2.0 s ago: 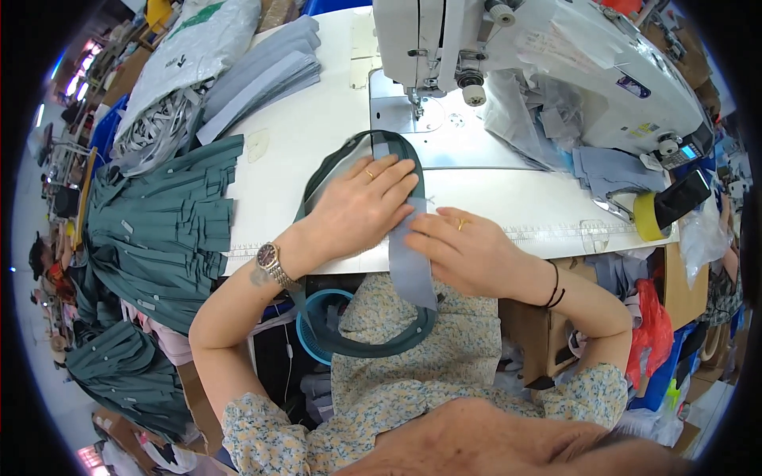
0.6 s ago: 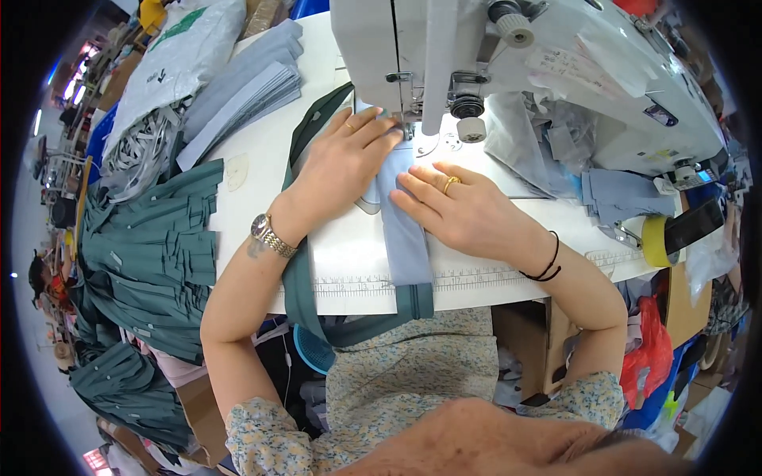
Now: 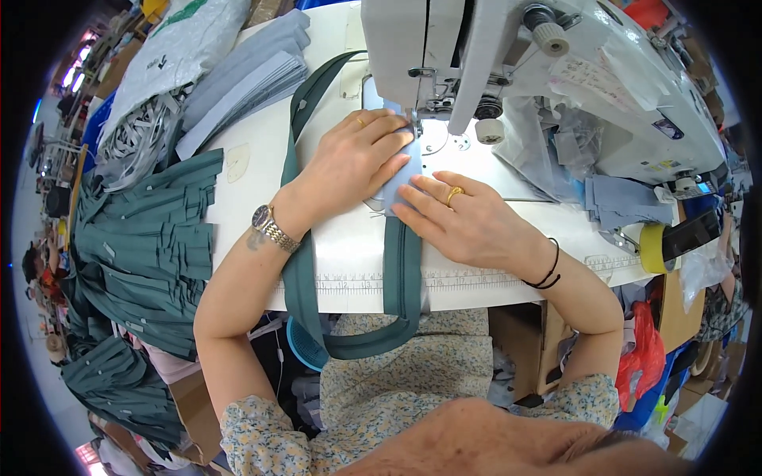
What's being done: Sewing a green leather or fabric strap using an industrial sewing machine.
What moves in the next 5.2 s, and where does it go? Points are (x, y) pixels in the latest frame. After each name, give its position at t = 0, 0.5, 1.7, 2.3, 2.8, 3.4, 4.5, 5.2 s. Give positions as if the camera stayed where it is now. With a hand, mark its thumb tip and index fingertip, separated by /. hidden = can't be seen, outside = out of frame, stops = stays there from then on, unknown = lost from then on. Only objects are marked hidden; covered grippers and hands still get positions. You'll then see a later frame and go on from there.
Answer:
green zipper loop with gray fabric panel: (401, 196) (397, 187) (409, 213) (402, 191) (403, 192) (403, 186) (388, 188) (397, 215)
left hand: (397, 155)/(408, 134) (394, 152)/(405, 139) (418, 201)/(435, 193) (389, 163)/(406, 149) (390, 163)/(403, 145) (396, 154)/(403, 130) (394, 233)/(394, 203) (335, 177)/(372, 156)
right hand: (428, 225)/(404, 204) (423, 215)/(403, 195) (467, 194)/(461, 197) (431, 208)/(412, 194) (428, 214)/(413, 198) (428, 211)/(411, 173) (421, 183)/(409, 152) (473, 314)/(488, 299)

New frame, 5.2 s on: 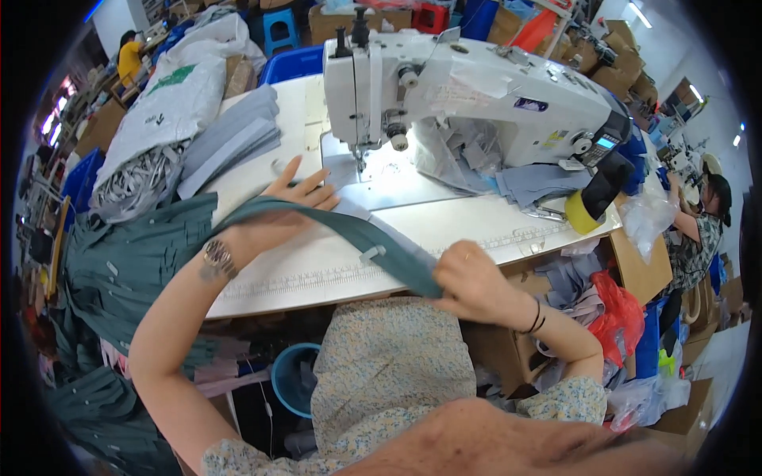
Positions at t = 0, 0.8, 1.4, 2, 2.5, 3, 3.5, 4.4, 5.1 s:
green zipper loop with gray fabric panel: (357, 232) (368, 221) (366, 206) (363, 206) (363, 204) (353, 201) (360, 193) (350, 188) (354, 169)
left hand: (307, 212)/(334, 194) (364, 211)/(363, 179) (360, 197)/(352, 173) (359, 208)/(365, 184) (355, 200)/(362, 173) (352, 196)/(357, 179) (357, 195)/(361, 180) (341, 189)/(330, 179) (336, 192)/(359, 171)
right hand: (435, 303)/(442, 282) (383, 217)/(385, 208) (387, 220)/(375, 201) (390, 214)/(376, 190) (393, 219)/(373, 198) (393, 229)/(375, 212) (391, 227)/(380, 206) (384, 222)/(368, 191) (393, 215)/(375, 195)

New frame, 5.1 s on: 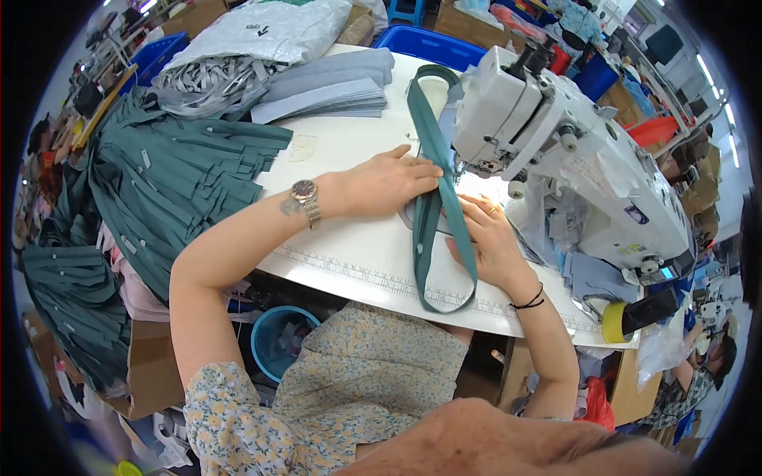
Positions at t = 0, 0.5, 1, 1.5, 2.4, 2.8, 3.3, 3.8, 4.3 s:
green zipper loop with gray fabric panel: (439, 178) (434, 56) hidden hidden hidden hidden hidden hidden hidden
gray fabric strip: hidden hidden hidden (587, 275) (434, 239) (440, 235) stops
clear plastic bag of fabric tabs: (548, 220) (548, 220) (548, 220) (548, 220) (548, 220) (544, 203) stops
left hand: (407, 190)/(439, 180) (422, 152)/(436, 141) (411, 180)/(420, 165) (412, 180)/(420, 164) (384, 262)/(406, 230) (398, 238)/(423, 216) (502, 255)/(521, 241) (511, 254)/(526, 240) (491, 244)/(523, 233)
right hand: (453, 240)/(445, 213) (462, 232)/(457, 214) (560, 255)/(568, 245) (596, 265)/(600, 266) (456, 251)/(465, 242) (543, 227)/(544, 225) (541, 230)/(545, 228) (549, 226)/(554, 222) (550, 225)/(554, 219)

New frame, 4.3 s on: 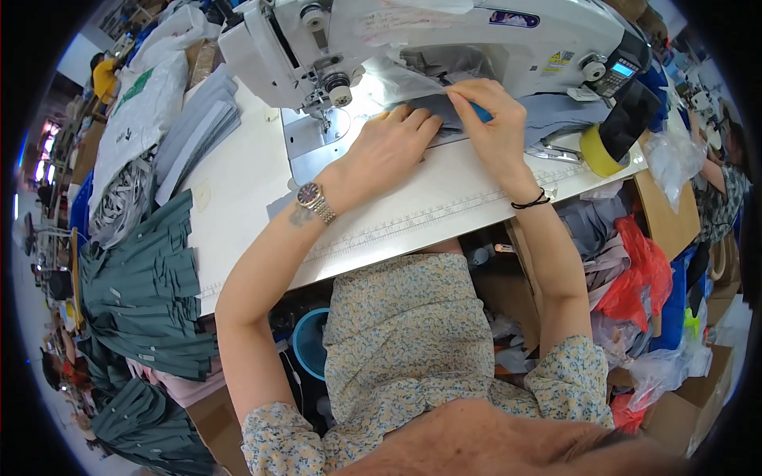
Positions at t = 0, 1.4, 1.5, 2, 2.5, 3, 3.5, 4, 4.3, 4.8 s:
gray fabric strip: (333, 178) (333, 178) (333, 178) (343, 178) (314, 169) (271, 167) (263, 169) stops
small gray fabric tab: hidden (389, 127) (387, 128) (340, 153) (278, 180) (322, 141) (335, 145) stops
left hand: (416, 151)/(439, 121) (372, 142)/(381, 127) (371, 138)/(377, 128) (328, 165)/(325, 161) (267, 182)/(271, 186) (319, 161)/(317, 157) (322, 165)/(331, 151) (321, 166)/(329, 154) (323, 162)/(330, 150) (327, 160)/(333, 150)
right hand: (453, 96)/(452, 88) (432, 131)/(429, 112) (433, 132)/(430, 101) (404, 174)/(388, 150) (380, 170)/(367, 140) (340, 191)/(333, 163) (359, 162)/(353, 151) (365, 162)/(354, 151) (362, 164)/(349, 152) (370, 156)/(361, 149)

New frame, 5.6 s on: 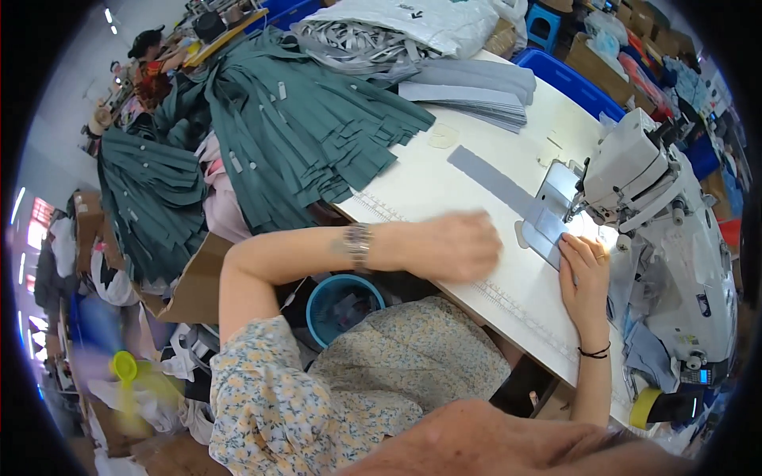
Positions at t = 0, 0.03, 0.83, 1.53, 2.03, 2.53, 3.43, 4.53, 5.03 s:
green zipper strap: hidden hidden (311, 103) (407, 176) (433, 145) (438, 147) (419, 140) (426, 142) (430, 145)
light gray fabric strip: hidden hidden hidden hidden hidden hidden (477, 101) (489, 134) (506, 186)
left hand: (474, 254)/(485, 246) (454, 240)/(467, 231) (395, 151)/(400, 145) (509, 234)/(531, 224) (535, 233)/(547, 228) (536, 245)/(549, 228) (535, 232)/(548, 214) (518, 181)/(525, 178) (528, 234)/(554, 236)

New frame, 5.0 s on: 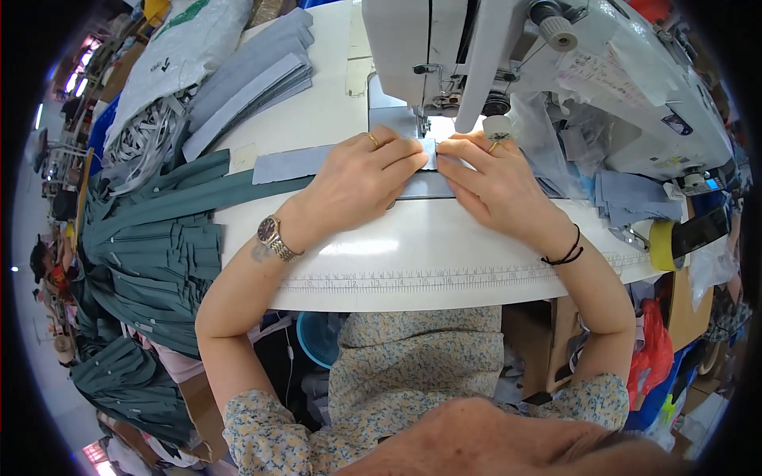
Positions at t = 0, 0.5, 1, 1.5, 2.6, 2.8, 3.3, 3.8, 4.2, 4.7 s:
green zipper strap: (232, 190) (233, 190) (231, 190) (231, 182) (230, 159) (212, 168) (182, 181) (234, 206) (233, 221) (262, 244)
light gray fabric strip: (324, 161) (324, 162) (322, 164) (328, 149) (321, 119) (313, 120) (363, 127) stops
left hand: (399, 174)/(426, 156) (399, 175)/(427, 155) (392, 172)/(408, 157) (392, 171)/(406, 154) (398, 133)/(412, 112) (402, 135)/(412, 111) (263, 177)/(260, 163) (367, 177)/(358, 162) (160, 83)/(163, 79) (346, 177)/(360, 153)
right hand: (455, 182)/(442, 166) (454, 181)/(444, 165) (457, 179)/(441, 162) (454, 180)/(440, 153) (452, 172)/(438, 143) (457, 175)/(439, 156) (471, 161)/(456, 149) (338, 212)/(311, 182) (294, 298)/(290, 287) (360, 268)/(322, 255)

